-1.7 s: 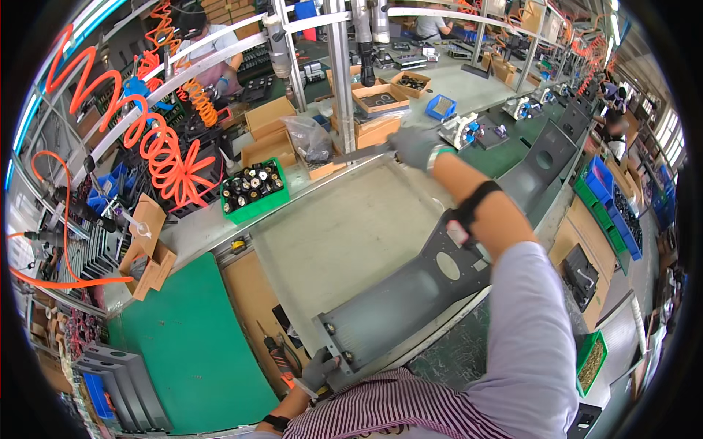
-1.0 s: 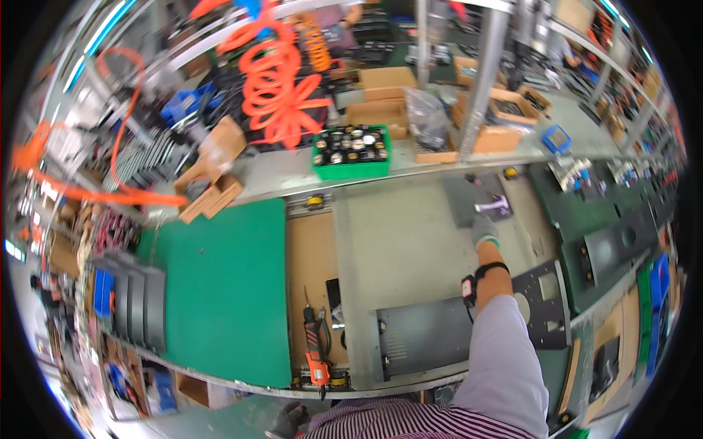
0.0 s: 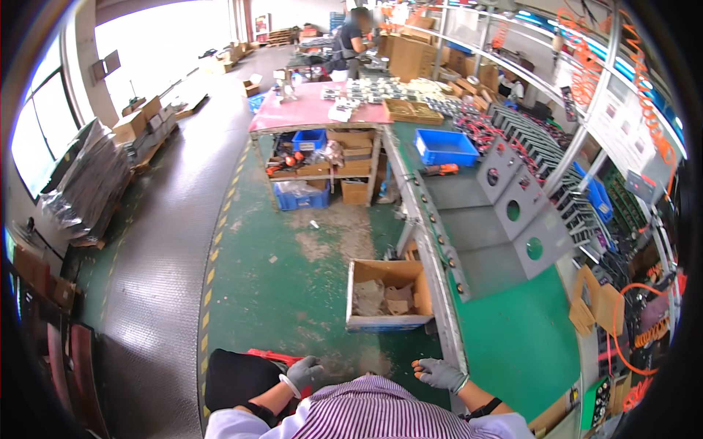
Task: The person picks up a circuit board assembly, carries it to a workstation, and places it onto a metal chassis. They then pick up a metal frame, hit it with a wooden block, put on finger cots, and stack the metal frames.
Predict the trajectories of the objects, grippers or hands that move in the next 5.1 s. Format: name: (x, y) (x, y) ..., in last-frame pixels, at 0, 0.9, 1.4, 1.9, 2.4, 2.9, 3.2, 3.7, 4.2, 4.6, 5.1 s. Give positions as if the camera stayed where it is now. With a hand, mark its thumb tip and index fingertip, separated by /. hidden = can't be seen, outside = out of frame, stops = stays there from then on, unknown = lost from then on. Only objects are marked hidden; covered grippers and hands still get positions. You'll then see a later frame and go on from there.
white circuit board assembly with blue parts: (286, 83) (286, 83) (286, 83) (286, 83) (287, 91) (284, 100) (281, 106) (295, 105) (316, 175) (372, 272) (452, 416)
left hand: (322, 367)/(319, 363) (236, 337)/(233, 341) (233, 192)/(232, 193) (261, 118)/(262, 119) (284, 95)/(287, 92) (286, 104)/(286, 102) (285, 106)/(284, 106) (300, 94)/(303, 100) (331, 159)/(332, 167) (396, 264)/(401, 274) (484, 418)/(484, 422)
right hand: (417, 375)/(415, 365) (287, 227)/(285, 224) (361, 241)/(367, 247) (343, 163)/(346, 165) (297, 218)/(299, 225) (285, 197)/(291, 205) (280, 203)/(286, 211) (263, 227)/(268, 236) (239, 296)/(243, 305) (231, 333)/(230, 340) (250, 403)/(248, 401)

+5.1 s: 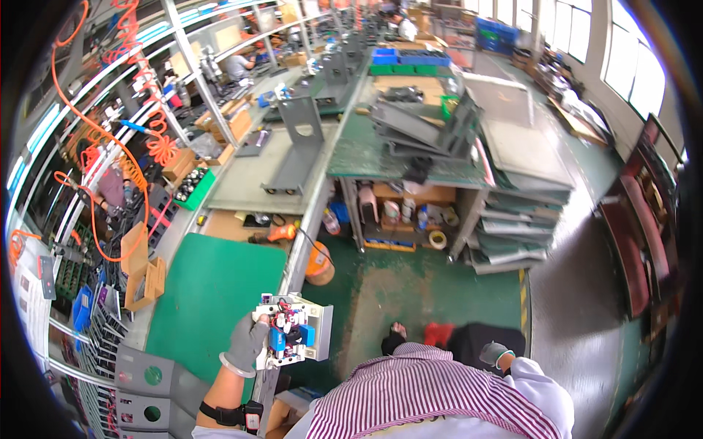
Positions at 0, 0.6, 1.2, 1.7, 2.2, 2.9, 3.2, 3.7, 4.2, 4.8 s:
white circuit board assembly with blue parts: (292, 330) (227, 191) (226, 177) stops
long wooden block: (364, 111) (364, 111) (364, 111) (364, 111) (395, 116) (400, 87) (479, 47) (481, 177) (476, 147) (476, 147)
stack of gray L-shaped metal frames: (428, 132) (428, 132) (428, 132) (428, 132) (428, 132) (417, 132) (423, 131) (422, 145) (425, 138) (404, 105)
left hand: (263, 316)/(266, 306) (218, 181)/(212, 190) (225, 172)/(218, 177) (224, 148)/(223, 149) (339, 163)/(340, 166) (358, 143)/(364, 152) (367, 133)/(375, 142) (360, 144)/(367, 150) (373, 141)/(380, 147) (347, 117)/(352, 120)
right hand: (481, 357)/(483, 356) (452, 249)/(452, 250) (405, 222)/(412, 223) (398, 144)/(398, 144) (423, 120)/(426, 116) (423, 86)/(423, 84) (496, 79)/(505, 74) (475, 196)/(488, 194) (471, 104)/(479, 111) (441, 79)/(442, 80)

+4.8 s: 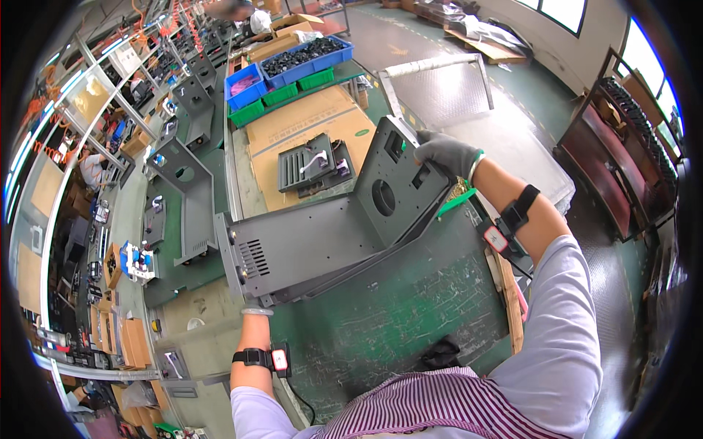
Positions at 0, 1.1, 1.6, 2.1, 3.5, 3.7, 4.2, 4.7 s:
stack of gray L-shaped metal frames: (341, 225) (348, 211) stops
left hand: (248, 268)/(258, 264) (334, 367)/(322, 363) outside outside outside outside outside outside
right hand: (415, 159)/(410, 152) (386, 368)/(323, 334) outside outside outside outside outside outside

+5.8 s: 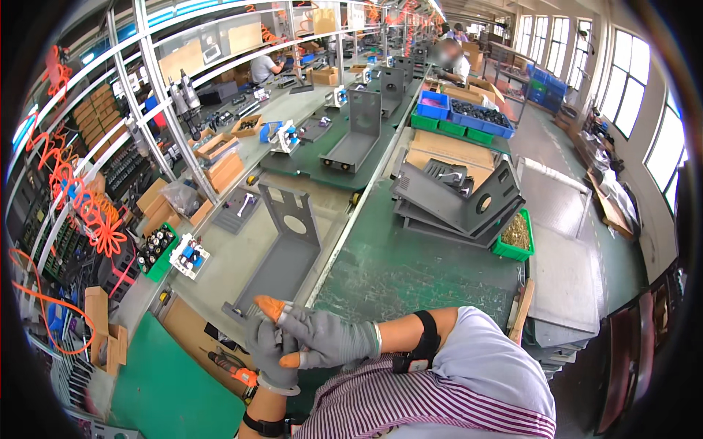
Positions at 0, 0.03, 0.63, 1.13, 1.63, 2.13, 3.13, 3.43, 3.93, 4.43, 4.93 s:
orange finger cot: hidden hidden hidden hidden hidden hidden hidden hidden hidden (312, 327) (430, 265)
left hand: (292, 328)/(278, 329) (294, 329)/(280, 330) (286, 317)/(275, 317) (293, 334)/(281, 328) (286, 331)/(283, 315) (281, 324)/(282, 303) (306, 294)/(314, 289) (318, 293)/(327, 299) (324, 306)/(321, 306) (341, 308)/(344, 309) (397, 302)/(397, 308)
right hand: (289, 362)/(272, 306) (290, 362)/(273, 307) (293, 363)/(274, 306) (296, 368)/(272, 313) (289, 323)/(264, 295) (300, 299)/(278, 286) (312, 279)/(300, 257) (329, 279)/(321, 258) (327, 293)/(325, 264) (366, 310)/(353, 293) (443, 293)/(434, 287)

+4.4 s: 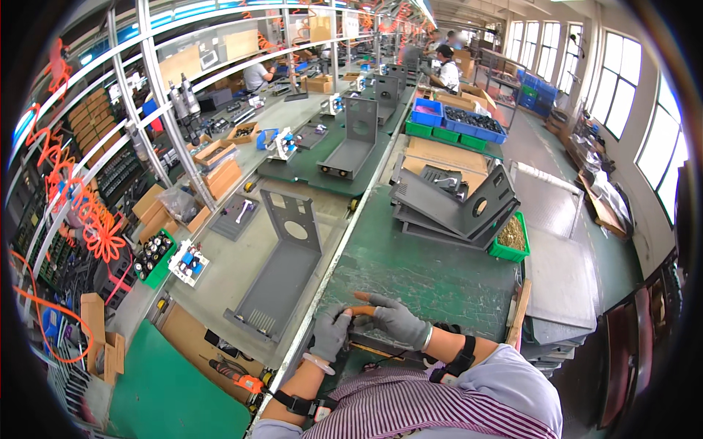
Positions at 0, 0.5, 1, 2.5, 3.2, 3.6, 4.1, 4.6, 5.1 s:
orange finger cot: (361, 311) (438, 262) (454, 242) (454, 242) (454, 242) (488, 199) (475, 197) (419, 215) (401, 227)
left hand: (347, 311)/(349, 312) (398, 305)/(398, 310) (392, 292)/(387, 285) (340, 237)/(344, 243) (381, 304)/(380, 298) (378, 307)/(375, 301) (394, 282)/(399, 285) (392, 266)/(404, 268) (384, 273)/(391, 267)
right hand: (372, 311)/(358, 295) (444, 293)/(435, 288) (453, 280)/(445, 277) (398, 283)/(386, 277) (463, 284)/(462, 279) (458, 260)/(459, 251) (430, 258)/(431, 257) (401, 271)/(404, 263) (390, 277)/(391, 270)

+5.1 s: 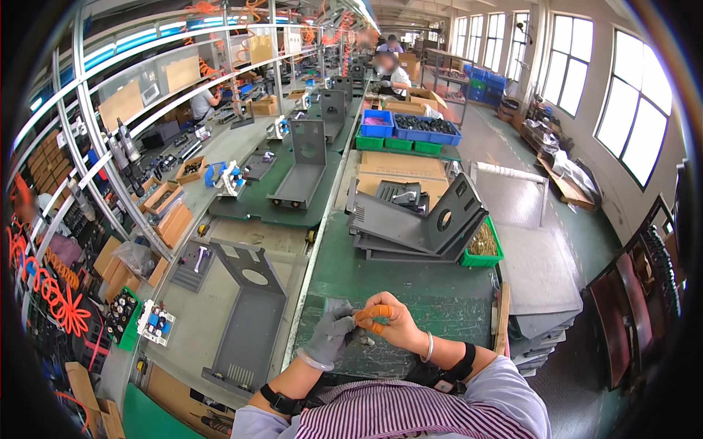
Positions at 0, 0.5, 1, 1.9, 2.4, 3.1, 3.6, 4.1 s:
orange finger cot: (361, 316) (373, 305) (376, 300) (374, 315) (367, 322) (393, 319) (414, 309) hidden
left hand: (353, 321)/(360, 313) (351, 318)/(357, 310) (358, 316)/(364, 308) (356, 325)/(360, 321) (357, 312)/(358, 309) (382, 314)/(385, 308) (393, 316)/(397, 298) (388, 298)/(383, 290)
right hand: (361, 325)/(361, 318) (377, 310)/(375, 294) (375, 311)/(372, 298) (382, 320)/(377, 310) (383, 325)/(377, 327) (396, 328)/(385, 320) (406, 316)/(375, 301) (432, 281)/(399, 246)

